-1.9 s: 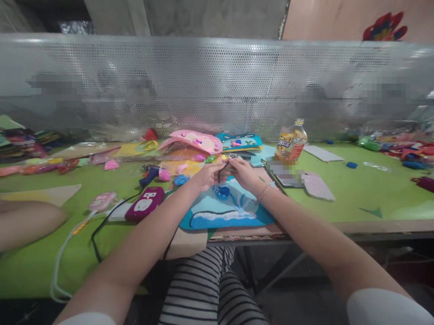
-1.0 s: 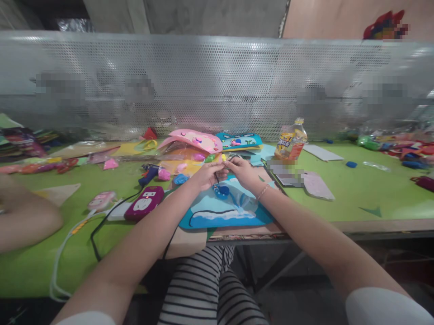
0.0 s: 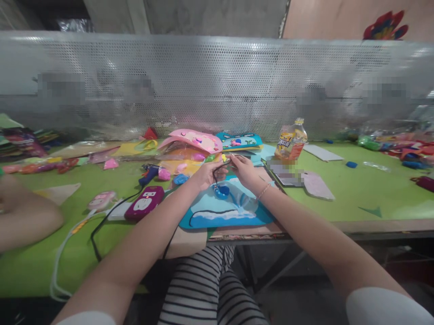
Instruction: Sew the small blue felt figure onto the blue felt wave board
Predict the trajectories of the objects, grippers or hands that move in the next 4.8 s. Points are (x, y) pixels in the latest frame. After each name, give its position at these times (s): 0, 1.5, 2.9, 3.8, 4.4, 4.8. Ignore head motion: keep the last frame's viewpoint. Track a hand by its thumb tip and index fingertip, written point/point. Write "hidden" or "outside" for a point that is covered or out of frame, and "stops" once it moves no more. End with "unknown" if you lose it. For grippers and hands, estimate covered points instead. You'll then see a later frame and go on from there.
thin black clay strip: (218, 169) (232, 166) (249, 205) (267, 208) stops
black clay lump in plastic wrap: hidden (223, 168) (213, 172) stops
left hand: (223, 163)/(227, 165) (236, 175)/(238, 170) (235, 207)/(242, 209) (246, 205)/(253, 206) (251, 209)/(253, 212) (250, 207)/(252, 210)
right hand: (231, 156)/(228, 158) (235, 147)/(235, 147) (266, 194)/(265, 192) (287, 193)/(286, 192) stops

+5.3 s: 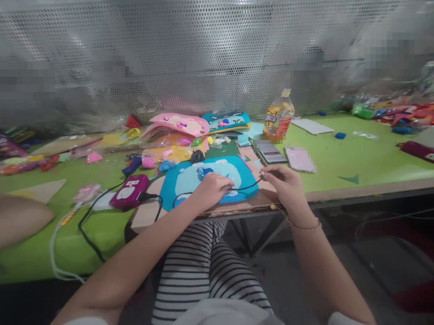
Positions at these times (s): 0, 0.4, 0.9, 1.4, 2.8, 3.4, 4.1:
thin black clay strip: (246, 187) (247, 187) (247, 185) (247, 185) (245, 196) (245, 196) (232, 198)
left hand: (231, 186)/(234, 189) (231, 190)/(233, 189) (230, 188)/(232, 189) (231, 189)/(234, 192) (240, 204)/(242, 190) (234, 215)/(233, 199) (223, 218)/(219, 206)
right hand: (262, 174)/(263, 172) (262, 173)/(263, 172) (263, 173)/(263, 172) (264, 173)/(263, 172) (254, 191)/(252, 188) (252, 190)/(250, 189) (226, 191)/(224, 192)

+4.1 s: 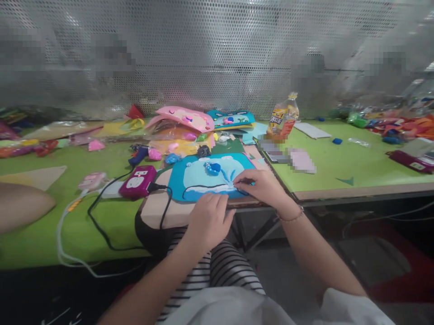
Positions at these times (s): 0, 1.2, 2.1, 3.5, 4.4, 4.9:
thin black clay strip: (241, 191) (257, 190) (256, 190) (246, 193) (242, 192) (243, 189)
left hand: (232, 210)/(228, 199) (239, 188)/(238, 190) (244, 195)/(247, 192) (226, 199)/(230, 196) (218, 200)/(223, 200) (215, 202)/(221, 199)
right hand: (237, 185)/(234, 186) (262, 188)/(246, 184) (256, 195)/(250, 189) (245, 204)/(236, 199) (240, 210)/(232, 196) (239, 210)/(232, 198)

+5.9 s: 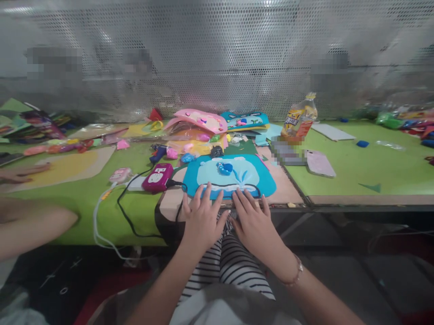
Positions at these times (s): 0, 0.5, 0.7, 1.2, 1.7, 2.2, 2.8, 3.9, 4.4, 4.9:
left hand: (226, 211)/(224, 193) (230, 214)/(227, 194) (230, 214)/(225, 194) (245, 217)/(244, 196) (255, 219)/(253, 194) (255, 215)/(257, 192) (254, 215)/(251, 192) (239, 206)/(227, 183) (237, 212)/(227, 184) (226, 216)/(223, 197)
right hand: (233, 217)/(231, 195) (234, 217)/(230, 196) (234, 218)/(230, 197) (249, 217)/(246, 194) (266, 198)/(257, 180) (262, 199)/(252, 187) (254, 193)/(247, 179) (251, 198)/(247, 180) (240, 211)/(236, 189) (236, 212)/(229, 196)

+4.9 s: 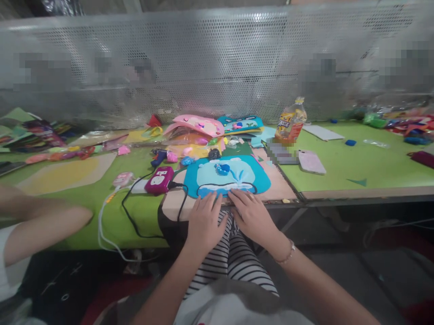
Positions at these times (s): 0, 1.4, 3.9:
left hand: (226, 213)/(222, 196) (225, 213)/(222, 195) (221, 291)/(233, 297)

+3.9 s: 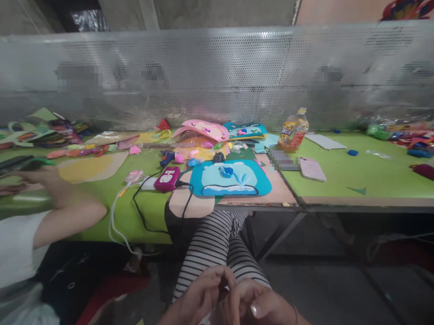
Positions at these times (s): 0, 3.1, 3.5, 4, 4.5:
black clay lump in plastic wrap: (219, 157) (216, 148) (220, 149) (223, 152) (224, 154)
left hand: (222, 282)/(233, 288) (217, 152)/(216, 146) (222, 152)/(224, 147) (223, 153)/(227, 148) (225, 156)/(226, 153)

